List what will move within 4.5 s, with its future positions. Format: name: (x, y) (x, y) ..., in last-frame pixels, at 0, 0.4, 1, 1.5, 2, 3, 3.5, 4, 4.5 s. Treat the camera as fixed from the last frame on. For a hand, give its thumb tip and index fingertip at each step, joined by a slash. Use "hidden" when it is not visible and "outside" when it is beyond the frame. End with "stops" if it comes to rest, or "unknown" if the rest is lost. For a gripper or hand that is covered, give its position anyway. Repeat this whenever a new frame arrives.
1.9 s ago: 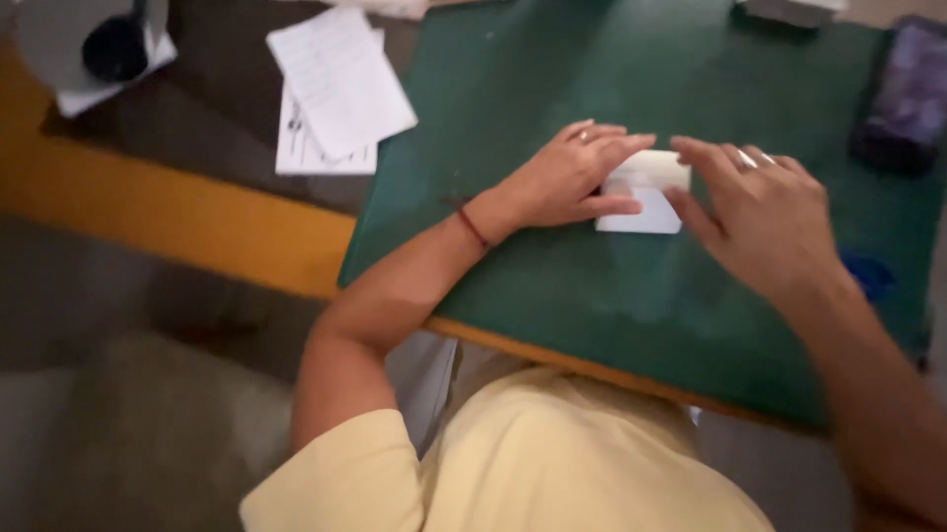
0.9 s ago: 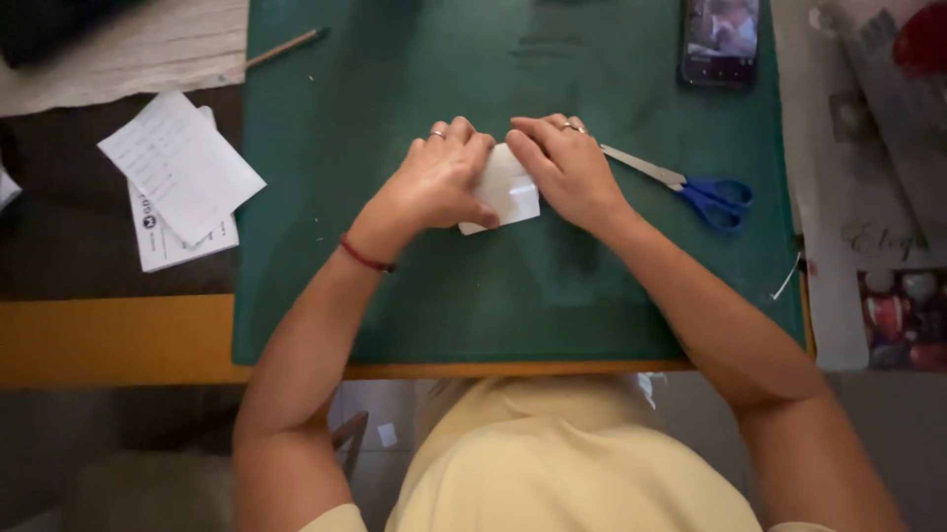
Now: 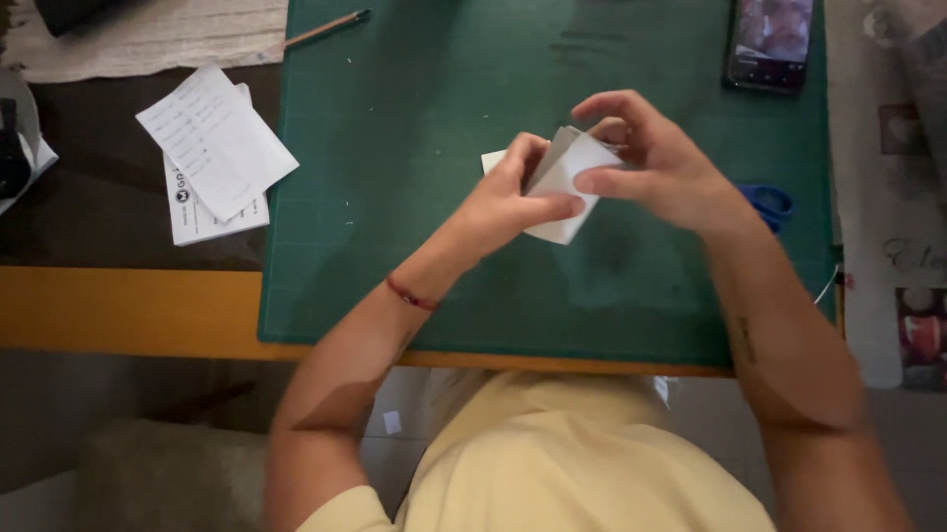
stack of white cards with black backs: (568, 185) (569, 201) (543, 150) (540, 174) (514, 149) (477, 131) (470, 131) (482, 134) (493, 143)
white card with black back: (496, 163) (496, 163) (496, 163) (496, 163) (496, 163) (496, 163) (506, 183) (590, 182) (589, 192)
white card with black back: hidden hidden (517, 171) (545, 169) (601, 129) (551, 186) (551, 186) (551, 186) hidden
left hand: (579, 206)/(561, 166) (576, 202)/(586, 171) (560, 160)/(550, 126) (559, 161)/(549, 146) (526, 142)/(520, 117) (488, 117)/(479, 99) (479, 116)/(469, 96) (492, 123)/(483, 100) (504, 133)/(494, 110)
right hand: (584, 186)/(576, 123) (586, 191)/(564, 145) (564, 150)/(540, 126) (561, 157)/(580, 139) (618, 115)/(621, 94) (631, 139)/(645, 107) (529, 182)/(532, 159) (604, 166)/(621, 179) (593, 195)/(570, 142)

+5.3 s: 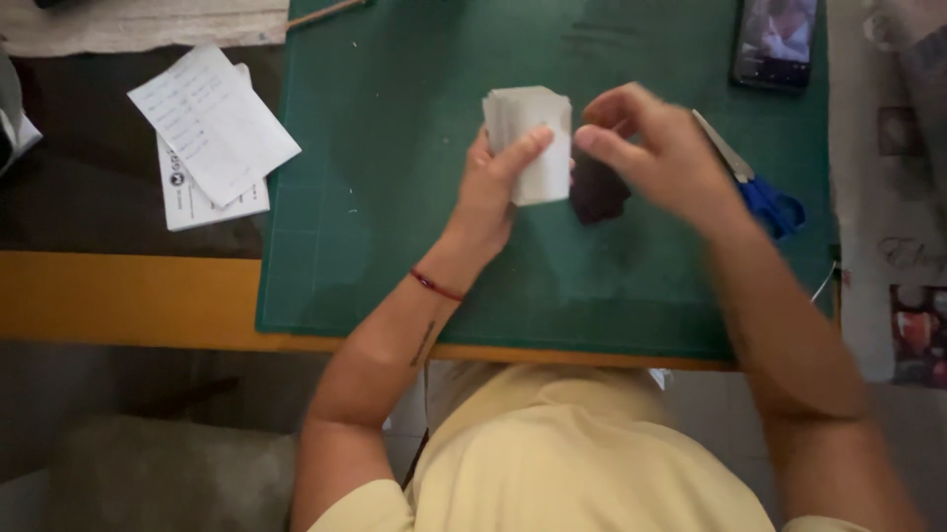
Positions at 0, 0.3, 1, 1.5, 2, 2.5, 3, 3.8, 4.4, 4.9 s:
stack of white cards with black backs: (531, 143) (551, 157) (542, 158) (523, 143) (538, 142) (560, 164) (537, 148) (556, 161) (518, 138) (528, 140)
white card with black back: hidden (577, 155) (600, 143) (594, 173) (594, 173) hidden hidden hidden hidden hidden
white card with black back: hidden hidden hidden hidden hidden (576, 167) (625, 106) hidden hidden hidden
white card with black back: hidden hidden hidden hidden hidden hidden hidden (573, 165) (608, 107) (586, 175)
left hand: (548, 134)/(534, 112) (565, 152)/(556, 121) (564, 148)/(551, 121) (540, 129)/(524, 111) (560, 126)/(539, 118) (570, 159)/(565, 126) (557, 144)/(546, 114) (586, 155)/(566, 130) (536, 120)/(519, 103) (552, 119)/(533, 112)
right hand: (582, 138)/(587, 129) (582, 142)/(589, 143) (613, 134)/(613, 136) (646, 162)/(612, 152) (632, 156)/(612, 129) (577, 169)/(582, 143) (633, 109)/(641, 127) (577, 163)/(583, 141) (639, 99)/(638, 98) (567, 204)/(587, 90)

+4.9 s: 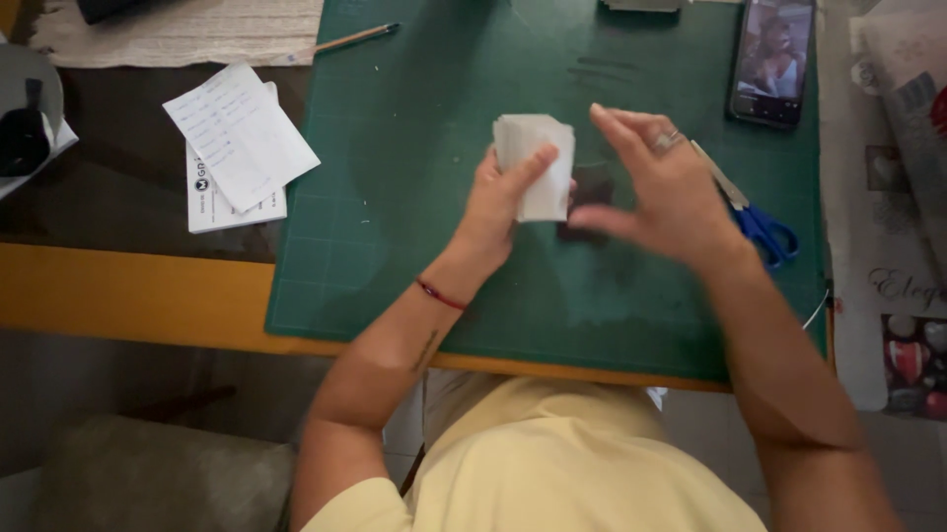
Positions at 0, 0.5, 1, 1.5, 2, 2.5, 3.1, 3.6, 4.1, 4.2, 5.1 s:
stack of white cards with black backs: (536, 166) (568, 184) (582, 174) (592, 159) (588, 162) (561, 194) (551, 179) (546, 179) (509, 151) (505, 152) (521, 165)
small stack of black-backed cards: hidden hidden (544, 179) (473, 116) (438, 140) (414, 152) stops
white card with black back: hidden hidden hidden hidden hidden hidden hidden (615, 152) (598, 176) (606, 150) (581, 210)
left hand: (558, 147)/(541, 140) (559, 144)/(576, 163) (550, 141)/(568, 159) (473, 137)/(463, 95) (470, 147)/(422, 102) (577, 186)/(594, 192) (586, 190)/(574, 178) (567, 168)/(575, 167) (543, 141)/(530, 131) (542, 140)/(526, 131) (557, 161)/(537, 152)
right hand: (571, 226)/(592, 122) (558, 243)/(597, 109) (569, 232)/(594, 113) (581, 210)/(610, 104) (575, 215)/(604, 106) (548, 244)/(569, 143) (571, 210)/(587, 125) (620, 151)/(647, 126) (615, 169)/(616, 145) (614, 161)/(615, 143) (616, 153)/(632, 170)

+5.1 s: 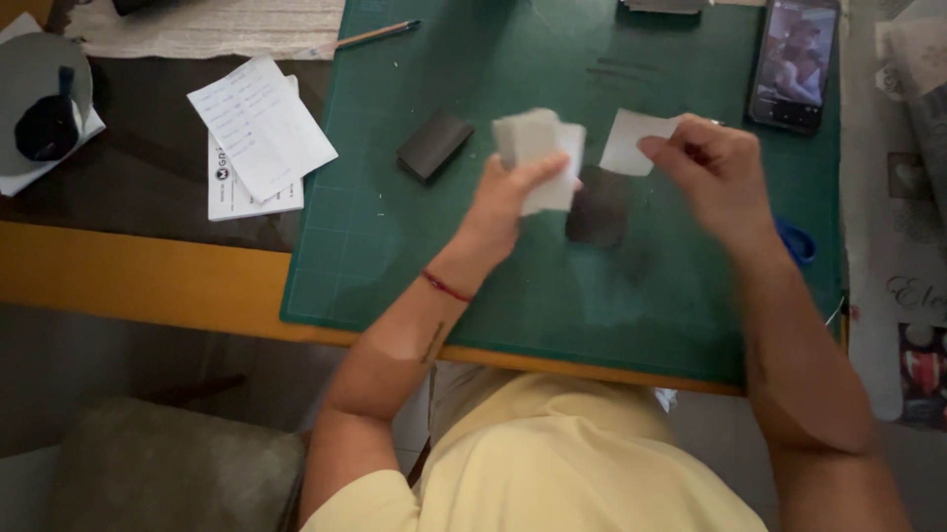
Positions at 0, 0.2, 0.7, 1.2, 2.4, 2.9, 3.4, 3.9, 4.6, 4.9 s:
stack of white cards with black backs: (540, 160) (517, 143) (543, 166) (545, 160) (557, 166) (518, 144) (523, 149) (542, 157) (557, 176) (515, 144)
white card with black back: (636, 143) (605, 178) (598, 205) hidden hidden hidden hidden hidden hidden hidden
white card with black back: hidden hidden hidden hidden hidden (611, 157) (587, 224) (600, 206) hidden hidden
white card with black back: hidden hidden hidden hidden hidden hidden hidden hidden (618, 168) (600, 199)
left hand: (576, 156)/(556, 148) (546, 129)/(534, 127) (579, 161)/(567, 155) (591, 161)/(568, 151) (585, 177)/(570, 148) (548, 130)/(545, 132) (555, 132)/(554, 135) (576, 159)/(567, 144) (593, 182)/(586, 162) (540, 133)/(542, 119)
right hand: (636, 150)/(652, 167) (628, 186)/(614, 178) (646, 192)/(627, 164) (627, 171)/(620, 136) (617, 175)/(617, 146) (632, 166)/(629, 163) (568, 275)/(575, 161) (583, 245)/(588, 156) (619, 159)/(645, 173) (601, 214)/(599, 193)

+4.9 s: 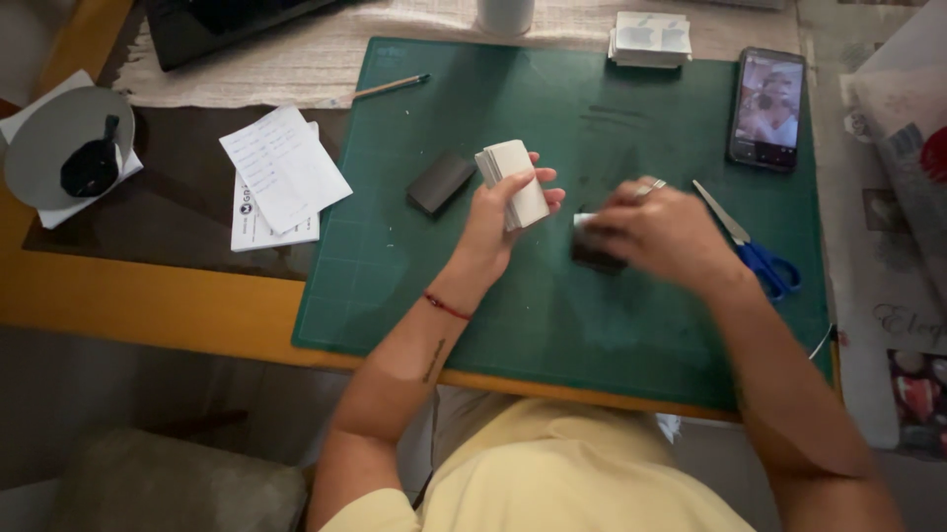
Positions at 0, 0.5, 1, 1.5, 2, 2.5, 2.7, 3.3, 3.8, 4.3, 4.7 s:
stack of white cards with black backs: (513, 183) (561, 218) (549, 208) (535, 193) (578, 234) (520, 187) (504, 181) (529, 195) (538, 199) (549, 208) (551, 211)
white card with black back: hidden (581, 215) (623, 194) (593, 254) hidden hidden hidden hidden hidden hidden hidden
white card with black back: hidden hidden hidden hidden (591, 233) (592, 194) (591, 228) hidden hidden hidden hidden
left hand: (535, 173)/(538, 161) (592, 227)/(583, 210) (582, 209)/(575, 202) (562, 193)/(564, 174) (602, 247)/(595, 229) (556, 181)/(548, 173) (540, 166)/(535, 160) (560, 184)/(558, 176) (557, 197)/(566, 177) (568, 209)/(576, 188) (573, 211)/(579, 190)
right hand: (594, 246)/(591, 227) (594, 224)/(602, 189) (641, 177)/(637, 169) (592, 236)/(595, 228) (590, 234)/(595, 204) (622, 205)/(611, 180) (598, 246)/(596, 227) (588, 279)/(580, 199) (600, 280)/(595, 197) (611, 233)/(629, 180) (597, 237)/(608, 188)

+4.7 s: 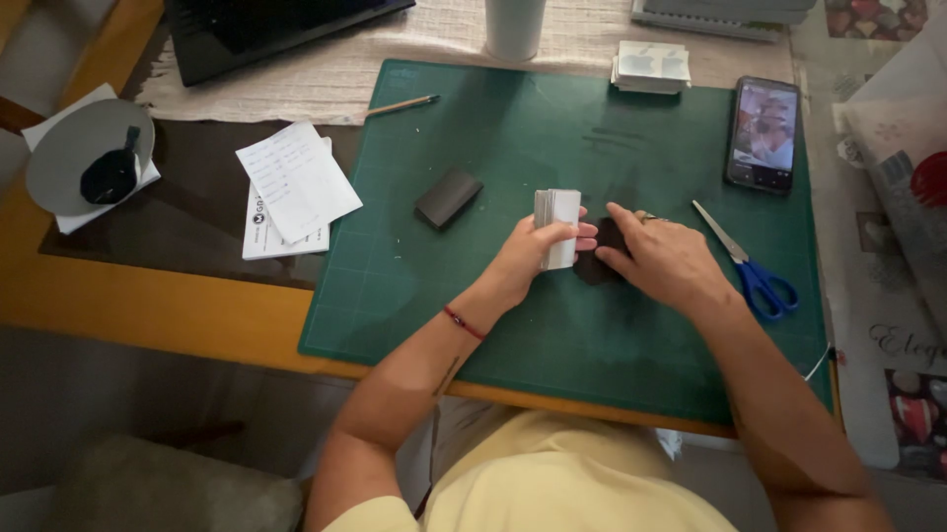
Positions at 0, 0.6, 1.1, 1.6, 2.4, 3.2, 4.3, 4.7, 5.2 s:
stack of white cards with black backs: (556, 228) (583, 243) (544, 220) (550, 222) (535, 207) (553, 226) (566, 238) (532, 207) (575, 240)
white card with black back: hidden hidden (626, 213) (603, 268) hidden hidden hidden hidden hidden
white card with black back: hidden hidden hidden hidden hidden hidden (601, 240) (595, 263) hidden
left hand: (578, 228)/(584, 208) (612, 258)/(602, 241) (573, 208)/(572, 211) (579, 221)/(570, 207) (558, 208)/(562, 188) (581, 218)/(582, 218) (596, 240)/(590, 235) (549, 199)/(563, 184) (600, 251)/(595, 234)
right hand: (601, 254)/(612, 206) (595, 244)/(596, 196) (631, 209)/(623, 202) (606, 241)/(610, 230) (580, 278)/(596, 271) (627, 209)/(630, 200) (613, 224)/(612, 213) (589, 271)/(596, 251) (608, 227)/(602, 196)

